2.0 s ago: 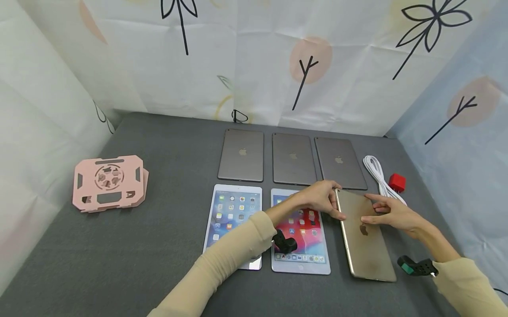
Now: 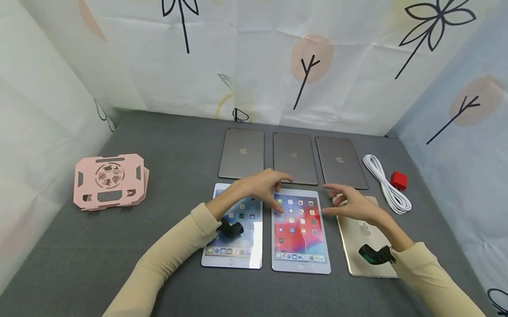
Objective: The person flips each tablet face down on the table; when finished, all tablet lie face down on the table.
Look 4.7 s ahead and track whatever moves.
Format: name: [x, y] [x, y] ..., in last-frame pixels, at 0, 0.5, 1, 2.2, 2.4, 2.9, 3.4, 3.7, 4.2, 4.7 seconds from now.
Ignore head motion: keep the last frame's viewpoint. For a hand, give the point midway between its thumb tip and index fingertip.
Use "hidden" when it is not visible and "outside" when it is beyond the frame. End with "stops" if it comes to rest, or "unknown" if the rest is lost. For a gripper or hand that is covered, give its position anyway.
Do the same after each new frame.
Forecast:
gold tablet with white front: [299, 229] [299, 230] [299, 230] [327, 225] [331, 225] [339, 225] [335, 224] [332, 224] [326, 224] [313, 225]
left hand: [288, 197] [279, 201] [279, 202] [310, 204] [316, 205] [325, 205] [329, 184] [333, 183] [323, 185] [303, 189]
right hand: [322, 201] [313, 204] [315, 200] [340, 184] [342, 183] [342, 181] [336, 180] [334, 181] [323, 200] [316, 204]

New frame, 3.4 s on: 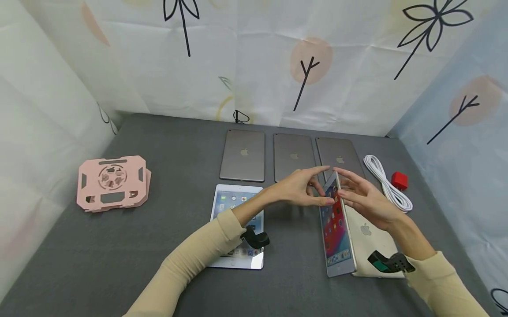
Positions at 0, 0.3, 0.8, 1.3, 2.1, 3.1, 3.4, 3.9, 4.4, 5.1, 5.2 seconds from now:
gold tablet with white front: [336, 224] [333, 223] [326, 224] [314, 225] [302, 227] stops
left hand: [329, 184] [333, 183] [323, 185] [303, 189] [283, 199] [285, 202] [285, 203] [285, 203] [277, 199] [222, 196] [219, 198]
right hand: [336, 180] [334, 182] [323, 200] [316, 205] [314, 203] [315, 203] [314, 203] [314, 203] [302, 199] [271, 196] [268, 197]

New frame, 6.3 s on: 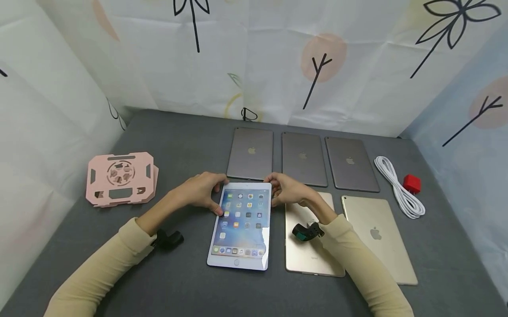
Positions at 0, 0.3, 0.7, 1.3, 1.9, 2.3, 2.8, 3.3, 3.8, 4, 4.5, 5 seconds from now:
gold tablet with white front: [242, 224] [241, 222] [241, 222] [255, 220] [269, 222] [278, 220] [278, 217] [274, 216] [257, 216] [253, 217] [245, 220] [244, 223]
left hand: [224, 201] [224, 201] [226, 200] [241, 200] [260, 202] [269, 201] [272, 200] [273, 178] [259, 177] [251, 179] [231, 187] [228, 195]
right hand: [266, 197] [265, 191] [264, 190] [274, 185] [288, 184] [294, 178] [287, 174] [278, 174] [265, 191] [265, 197] stops

